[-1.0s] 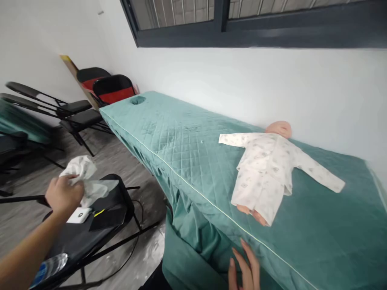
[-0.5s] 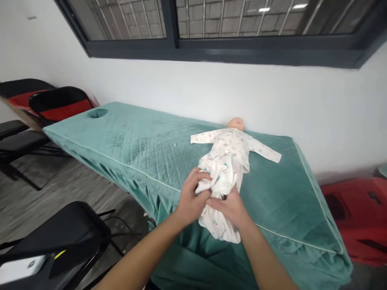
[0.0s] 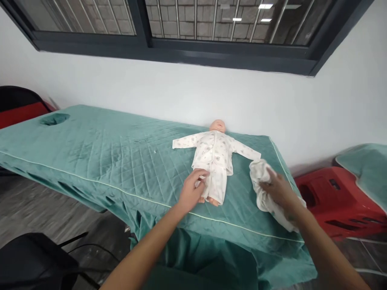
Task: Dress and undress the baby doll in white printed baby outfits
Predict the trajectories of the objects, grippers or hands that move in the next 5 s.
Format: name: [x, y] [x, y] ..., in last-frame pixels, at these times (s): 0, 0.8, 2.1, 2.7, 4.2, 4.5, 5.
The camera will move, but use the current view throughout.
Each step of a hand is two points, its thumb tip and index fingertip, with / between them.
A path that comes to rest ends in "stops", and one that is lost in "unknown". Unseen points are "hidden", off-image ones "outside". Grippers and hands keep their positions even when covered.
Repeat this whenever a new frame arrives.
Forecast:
left hand: [203, 181]/[210, 176] [212, 134]/[216, 132] [213, 139]/[216, 138] [214, 139]/[216, 137] [213, 148]/[215, 149] stops
right hand: [264, 179]/[269, 168] [216, 135]/[216, 133] [216, 146]/[216, 139] [217, 144]/[216, 139] [215, 148]/[218, 145] stops

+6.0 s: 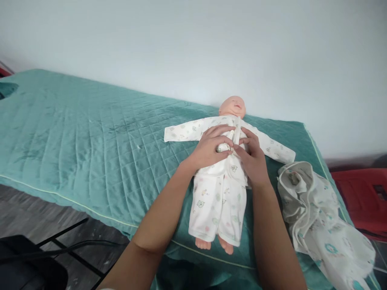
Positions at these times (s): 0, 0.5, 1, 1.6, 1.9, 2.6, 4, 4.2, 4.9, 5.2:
baby doll: [225, 161] [225, 161] [225, 161] [225, 161] [225, 161] [225, 161] [231, 157] [237, 158] [231, 160] [230, 154]
white printed baby shirt: [229, 149] [226, 141] [261, 150] [251, 149] [251, 147] [194, 143] [198, 150] [201, 150] [199, 151] [196, 148]
left hand: [230, 151]/[233, 149] [210, 127]/[206, 126] [188, 127]/[188, 126] [204, 125]/[204, 119] [195, 123]/[198, 118] [191, 125]/[193, 121] [183, 126]/[190, 121] [182, 130]/[189, 124] [191, 131]/[191, 120] [187, 130]/[187, 120]
right hand: [235, 146]/[238, 146] [247, 141]/[254, 132] [274, 146]/[274, 141] [254, 139]/[251, 130] [254, 138]/[249, 126] [243, 130]/[237, 121] [200, 129]/[201, 124] [206, 126]/[209, 121] [212, 127]/[209, 122] [256, 137]/[257, 129]

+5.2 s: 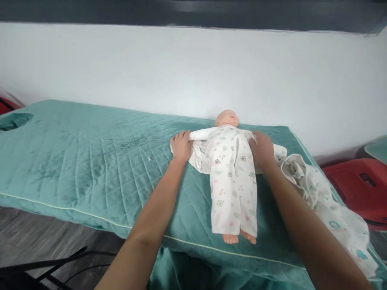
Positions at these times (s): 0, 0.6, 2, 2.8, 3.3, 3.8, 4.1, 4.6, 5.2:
baby doll: [231, 157] [229, 159] [220, 159] [219, 157] [217, 154] [215, 156] [220, 156] [224, 148] [224, 148]
white printed baby shirt: [201, 155] [257, 153] [260, 157] [259, 156] [256, 155] [261, 155] [266, 155] stops
white printed baby pants: [233, 185] [233, 185] [233, 185] [233, 185] [233, 185] [233, 185] [233, 185] [227, 181] [224, 177]
left hand: [191, 140]/[190, 131] [232, 134]/[235, 130] [252, 141]/[251, 140] [247, 136]/[251, 131] [241, 129]/[246, 125] [245, 139]/[248, 132] [244, 136]/[245, 129] [205, 143]/[206, 145] [224, 128]/[222, 123]
right hand: [251, 140]/[250, 133] [260, 143]/[258, 138] [261, 140]/[259, 141] [264, 138]/[261, 140] [264, 141]/[263, 139] [268, 140]/[270, 135] [275, 140]/[275, 133] [239, 140]/[238, 147] [241, 140]/[240, 135]

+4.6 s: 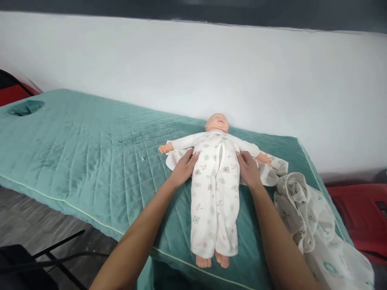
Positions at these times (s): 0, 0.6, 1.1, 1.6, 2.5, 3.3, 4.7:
white printed baby pants: [215, 197] [213, 192] [210, 194] [213, 199] [215, 211] [216, 216] [216, 217]
left hand: [199, 152]/[202, 152] [222, 137]/[221, 130] [219, 142]/[221, 139] [220, 150]/[220, 149] [202, 166]/[199, 174] [206, 168]/[202, 168] [207, 189]/[205, 184]
right hand: [238, 152]/[236, 158] [239, 152]/[240, 146] [234, 151]/[237, 139] [226, 158]/[231, 154] [226, 165]/[230, 165] [233, 179]/[239, 180] [230, 205]/[236, 207]

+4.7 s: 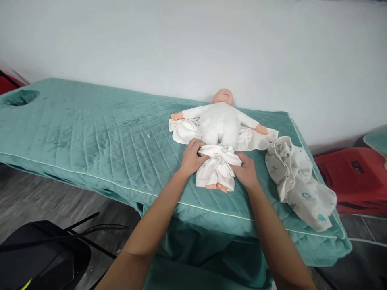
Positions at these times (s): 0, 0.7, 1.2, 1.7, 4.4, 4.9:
baby doll: [220, 126] [220, 126] [220, 126] [220, 126] [206, 116] [141, 110]
white printed baby pants: [217, 166] [218, 167] [215, 181] [208, 205] [182, 165] [182, 165]
left hand: [208, 153]/[206, 149] [217, 197]/[208, 165] [207, 190]/[205, 178] [152, 255]/[185, 216] [200, 116]/[210, 120] [122, 108]/[134, 119]
right hand: [228, 162]/[233, 164] [229, 162]/[227, 160] [219, 196]/[221, 186] [225, 205]/[222, 203] unknown

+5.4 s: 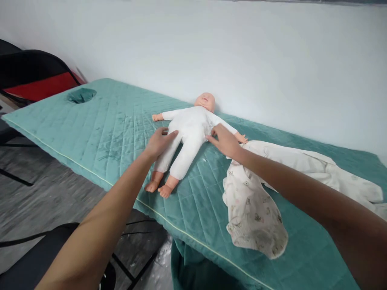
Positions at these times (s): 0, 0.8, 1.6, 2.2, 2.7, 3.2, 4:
white printed baby shirt: [296, 168] [296, 168] [296, 168] [296, 168] [292, 171] outside outside
white printed baby pants: [254, 211] [254, 211] [254, 211] [254, 211] [281, 223] [323, 242] [353, 257]
left hand: [177, 132]/[171, 131] [225, 166]/[227, 162] [219, 166]/[225, 165] [220, 166]/[225, 165] unknown
right hand: [207, 136]/[210, 135] [247, 177]/[249, 183] [204, 130]/[205, 132] [222, 134]/[223, 134] [299, 160]/[294, 154] outside/[358, 215] outside/[373, 242]

